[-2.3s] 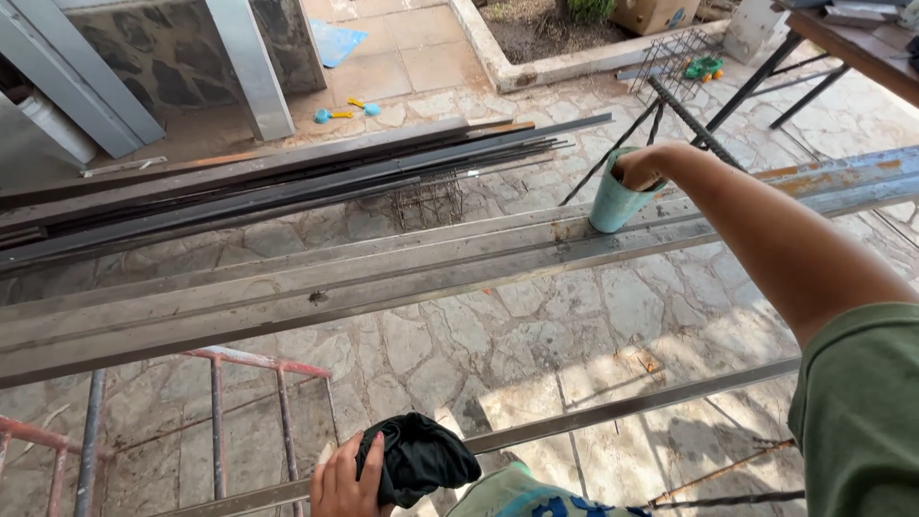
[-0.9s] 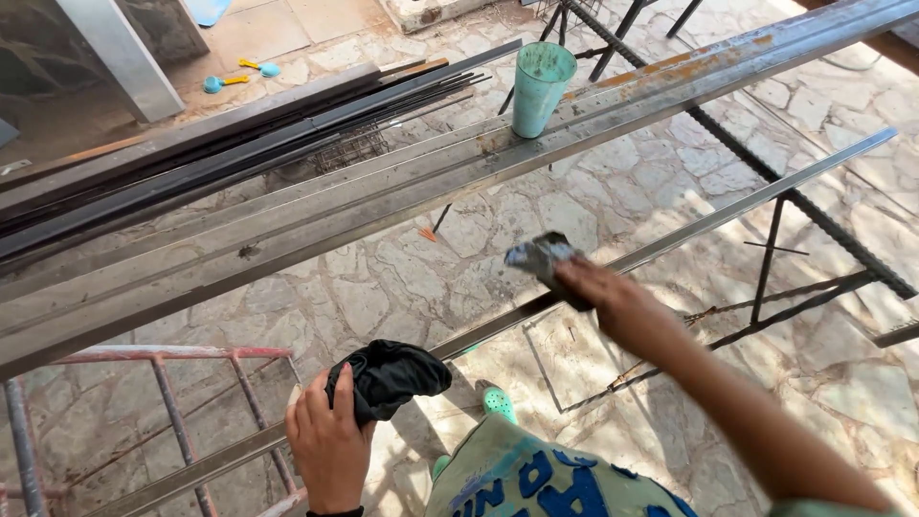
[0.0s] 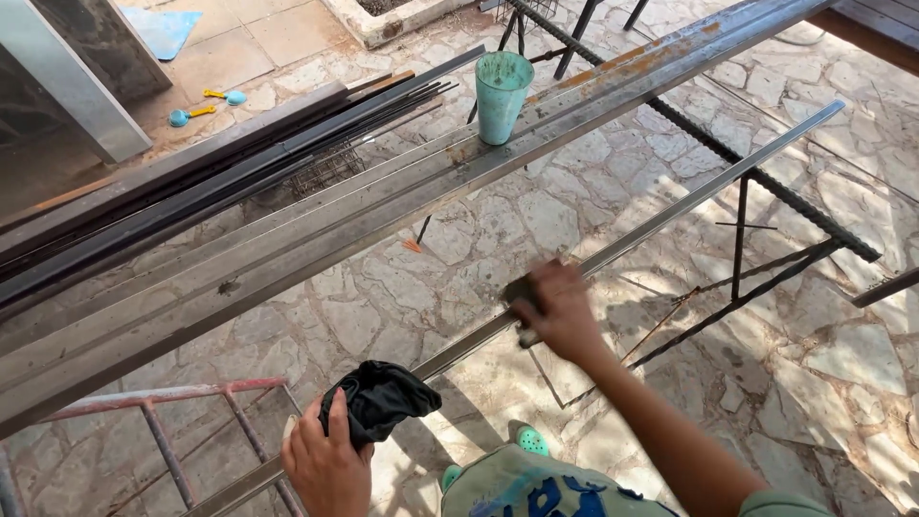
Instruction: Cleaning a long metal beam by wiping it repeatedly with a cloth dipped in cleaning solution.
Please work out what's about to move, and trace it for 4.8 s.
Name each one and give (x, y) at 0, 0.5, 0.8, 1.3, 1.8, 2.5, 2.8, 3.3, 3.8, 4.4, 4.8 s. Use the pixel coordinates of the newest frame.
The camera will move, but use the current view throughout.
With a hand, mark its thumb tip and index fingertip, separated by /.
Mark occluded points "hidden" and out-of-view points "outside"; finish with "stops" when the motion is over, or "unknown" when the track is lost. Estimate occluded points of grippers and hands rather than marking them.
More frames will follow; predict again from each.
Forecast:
flat dark scouring sheet: (528, 304) (575, 270) (507, 333) (543, 296) (537, 298) (558, 309) (558, 292) (500, 328) (577, 275) (545, 307) (543, 315)
left hand: (369, 436)/(339, 395) (368, 436)/(336, 394) (371, 435)/(338, 394) (374, 435)/(339, 394) (371, 436)/(339, 394) (371, 438)/(337, 397) (372, 434)/(336, 396) (367, 433)/(336, 399) (360, 448)/(332, 401) (355, 432)/(329, 403) (347, 448)/(327, 407)
right hand: (505, 306)/(522, 268) (526, 245)/(553, 239) (459, 310)/(472, 293) (491, 271)/(508, 263) (506, 297)/(520, 264) (489, 282)/(519, 249) (482, 267)/(516, 244) (483, 375)/(491, 313) (518, 331)/(551, 266) (500, 344)/(517, 271) (501, 367)/(514, 281)

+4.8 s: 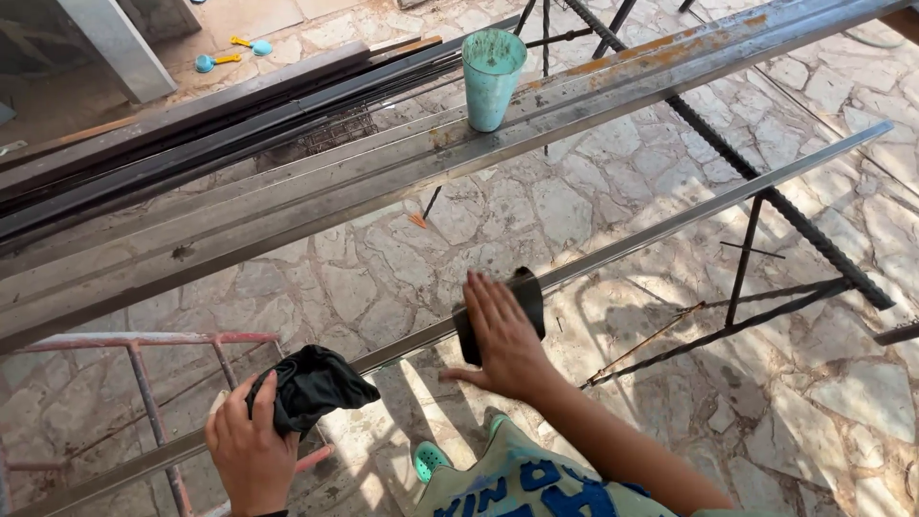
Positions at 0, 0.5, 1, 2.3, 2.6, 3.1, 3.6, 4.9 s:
crumpled black cloth: (316, 386) (310, 389) (310, 390) (337, 386) (331, 385) (335, 383) (326, 384) (324, 385)
flat dark scouring sheet: (500, 316) (497, 323) (472, 329) (501, 311) (425, 327) (479, 308) (370, 341) (441, 313)
left hand: (289, 419)/(271, 379) (288, 419)/(269, 383) (289, 421)/(271, 381) (306, 396)/(312, 367) (304, 398)/(306, 369) (314, 419)/(308, 368) (313, 423)/(309, 368) (306, 419)/(303, 365)
right hand: (447, 364)/(476, 277) (452, 383)/(478, 286) (440, 419)/(457, 312) (427, 347)/(482, 285) (359, 379)/(409, 302) (404, 353)/(458, 289) (315, 399)/(348, 316) (388, 374)/(428, 286)

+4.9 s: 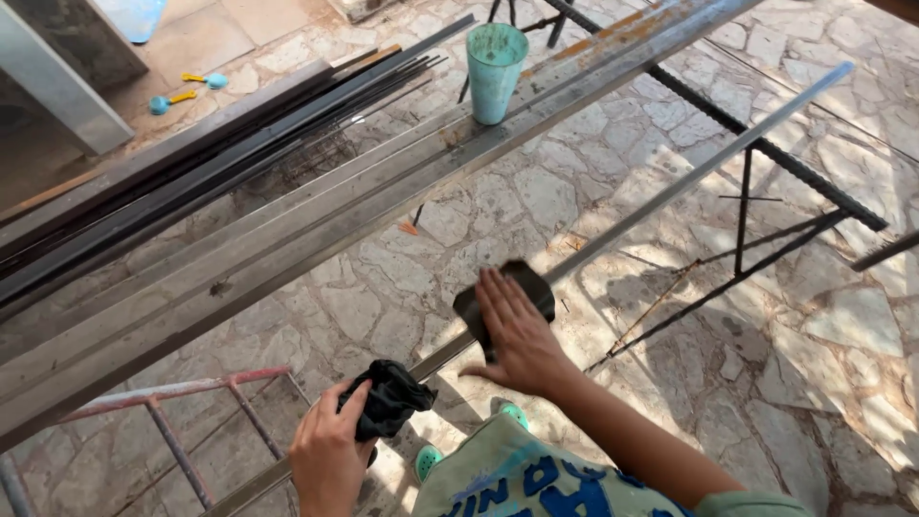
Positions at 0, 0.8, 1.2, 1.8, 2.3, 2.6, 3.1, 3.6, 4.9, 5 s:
flat dark scouring sheet: (504, 303) (513, 323) (536, 311) (571, 257) (562, 284) (603, 230) (599, 233) (615, 234) (562, 272) (546, 277)
right hand: (465, 371)/(484, 280) (480, 400)/(485, 295) (505, 387)/(505, 286) (521, 312)/(541, 233) (529, 353)/(540, 260) (550, 267)/(569, 209) (552, 273)/(569, 215) (572, 285)/(586, 215) (496, 345)/(525, 261) (482, 336)/(513, 258)

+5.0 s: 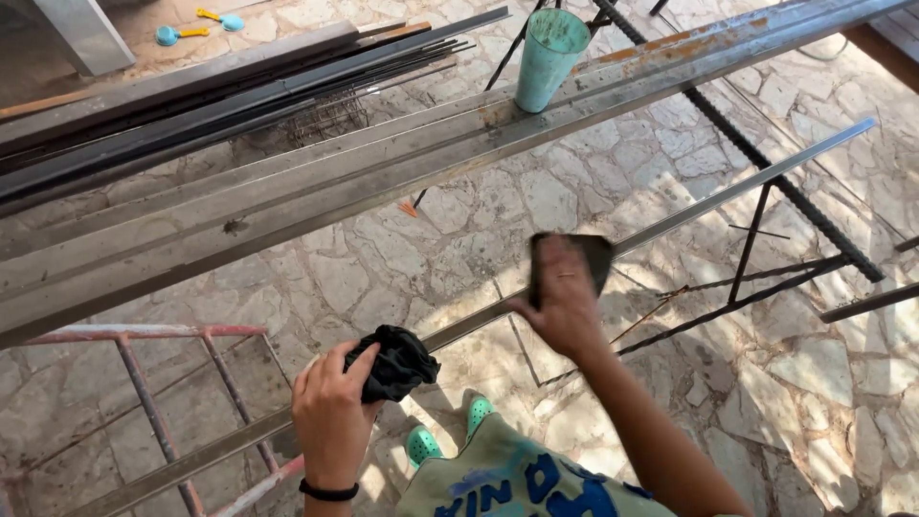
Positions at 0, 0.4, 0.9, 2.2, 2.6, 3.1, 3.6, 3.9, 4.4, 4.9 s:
crumpled black cloth: (393, 362) (394, 362) (393, 356) (394, 365) (388, 366) (377, 368) (354, 384) stops
flat dark scouring sheet: (570, 269) (520, 297) (530, 281) (556, 283) (592, 261) (621, 243) (531, 286) (598, 266) (596, 263) (537, 297)
left hand: (384, 394)/(373, 345) (384, 391)/(374, 342) (384, 384)/(374, 340) (384, 393)/(376, 346) (375, 400)/(371, 345) (374, 407)/(349, 339) (590, 309)/(549, 255) (652, 308)/(611, 238) (660, 295)/(601, 229) (577, 297)/(542, 256)
right hand: (498, 317)/(538, 246) (460, 354)/(499, 268) (458, 353)/(497, 267) (479, 356)/(516, 270) (516, 328)/(547, 250) (551, 298)/(577, 225) (714, 289)/(681, 218) (722, 285)/(700, 220) (799, 285)/(771, 209) (408, 448)/(356, 361)

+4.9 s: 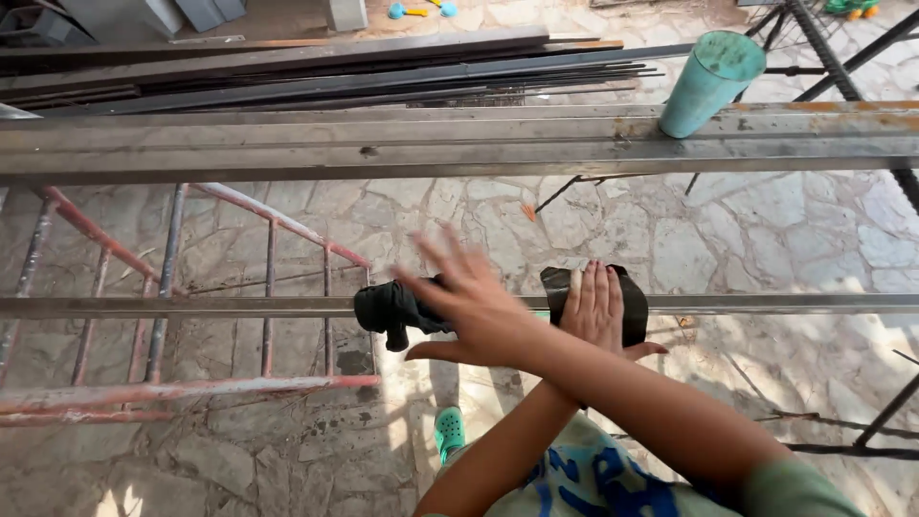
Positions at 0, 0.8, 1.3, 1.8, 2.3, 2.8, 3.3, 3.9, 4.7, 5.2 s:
crumpled black cloth: (399, 307) (881, 305) (838, 288) (834, 285) stops
flat dark scouring sheet: (595, 303) (525, 295) (496, 293) (588, 293) (624, 327) (633, 292) (633, 278) (570, 306) (532, 296) (465, 304)
left hand: (637, 321)/(615, 265) (604, 350)/(565, 269) (600, 320)/(521, 266) (667, 329)/(590, 255) (706, 380)/(643, 285) (728, 352)/(665, 264) (713, 320)/(632, 247) (663, 344)/(586, 269) (625, 330)/(548, 261) (560, 316)/(473, 263)
right hand: (414, 358)/(402, 266) (905, 269)/(918, 269) (808, 246)/(825, 254) (791, 240)/(807, 249) stops

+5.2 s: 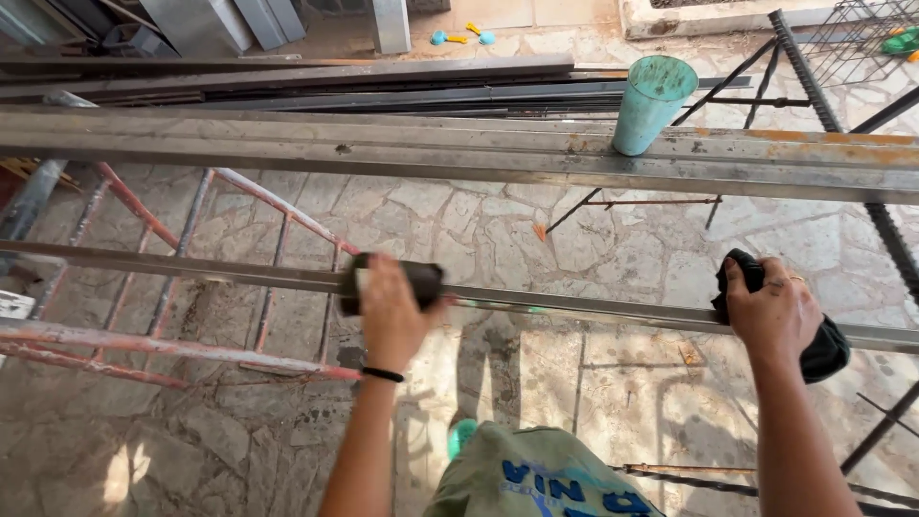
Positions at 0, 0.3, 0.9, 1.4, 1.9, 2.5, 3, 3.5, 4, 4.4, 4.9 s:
flat dark scouring sheet: (392, 286) (529, 303) (385, 277) (399, 275) (439, 287) (553, 310) (552, 305) (563, 311) (325, 278) (574, 304) (487, 294)
left hand: (477, 307)/(410, 251) (585, 346)/(528, 268) (467, 297)/(402, 242) (481, 299)/(415, 244) (524, 294)/(456, 248) (615, 362)/(559, 275) (613, 381)/(558, 286) (627, 366)/(574, 265) (405, 292)/(344, 246) (622, 394)/(603, 290) (566, 347)/(516, 260)

